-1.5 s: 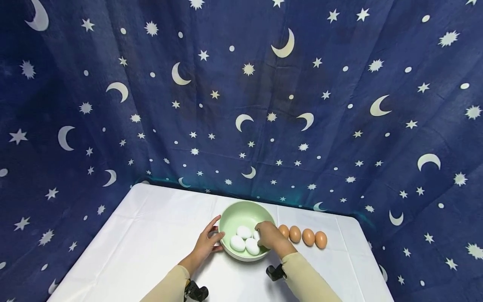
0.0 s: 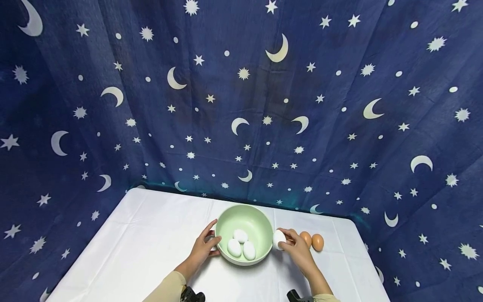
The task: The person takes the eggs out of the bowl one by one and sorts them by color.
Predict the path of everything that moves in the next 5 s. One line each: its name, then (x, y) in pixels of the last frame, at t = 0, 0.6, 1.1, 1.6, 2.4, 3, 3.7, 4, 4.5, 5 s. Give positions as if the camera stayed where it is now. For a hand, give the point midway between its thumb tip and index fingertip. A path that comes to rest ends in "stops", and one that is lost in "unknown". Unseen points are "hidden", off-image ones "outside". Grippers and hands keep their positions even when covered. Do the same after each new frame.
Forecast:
white egg: (278, 240) (283, 254) (282, 255) (282, 254) stops
right hand: (280, 238) (286, 252) (286, 255) (286, 253) (286, 234) (248, 225) (238, 233) (238, 236) (238, 236) (239, 231)

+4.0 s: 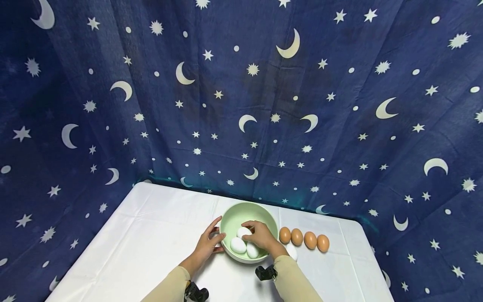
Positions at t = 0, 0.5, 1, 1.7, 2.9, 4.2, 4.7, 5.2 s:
white egg: (244, 233) (244, 232) (245, 230) (251, 221) (304, 247) (304, 254) stops
right hand: (243, 234) (243, 234) (244, 229) (251, 217) (308, 244) (309, 254) stops

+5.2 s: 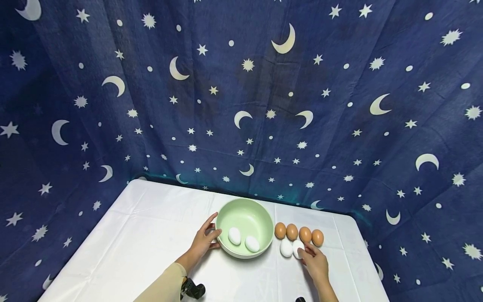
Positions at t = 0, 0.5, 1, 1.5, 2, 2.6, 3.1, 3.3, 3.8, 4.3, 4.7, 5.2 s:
white egg: (252, 243) (252, 243) (252, 243) (251, 245) (250, 244) (249, 242) (249, 236) (249, 234) (253, 228) (259, 230) (267, 234) (288, 237)
right hand: (306, 248) (301, 234) (264, 226) (251, 234) (250, 241) (248, 241) (248, 235) (248, 232) (254, 224) (261, 226) (269, 228) (291, 232)

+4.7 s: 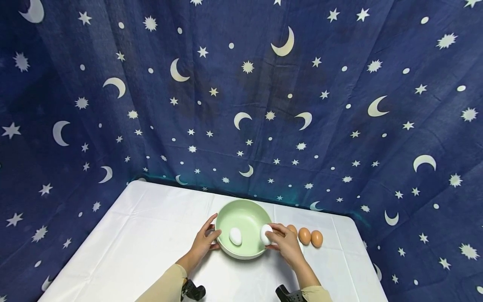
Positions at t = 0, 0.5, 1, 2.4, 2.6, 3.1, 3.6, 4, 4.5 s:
white egg: (266, 235) (287, 238) (304, 245) (310, 253) stops
right hand: (268, 229) (290, 233) (308, 240) (316, 251) (316, 252) (316, 252) (315, 252) (315, 251) (320, 242)

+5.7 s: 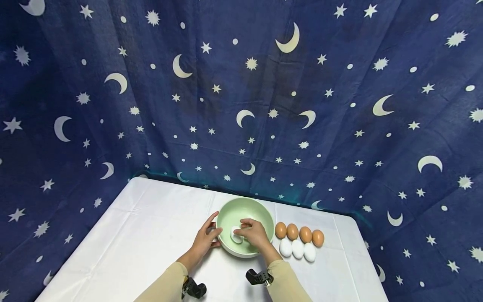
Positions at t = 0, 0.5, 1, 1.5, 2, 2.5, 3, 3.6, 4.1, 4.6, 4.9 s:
white egg: (237, 235) (237, 234) (236, 234) (236, 233) (237, 229) (239, 229) (247, 232) (260, 235) (276, 239) (295, 242) (309, 245)
right hand: (239, 228) (236, 232) (236, 232) (236, 232) (235, 228) (239, 226) (247, 230) (261, 231) (278, 236) (298, 239) (312, 241)

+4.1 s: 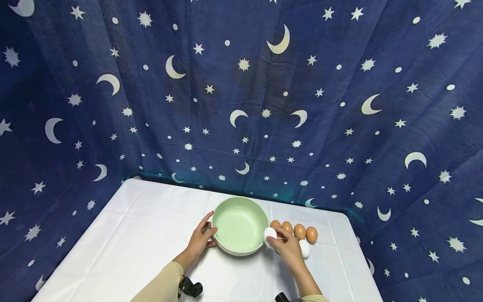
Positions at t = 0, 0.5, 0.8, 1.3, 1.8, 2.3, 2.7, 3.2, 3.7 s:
white egg: (270, 237) (289, 239) (302, 241) (317, 245) (319, 251) stops
right hand: (272, 234) (292, 236) (306, 238) (321, 242) (323, 249) stops

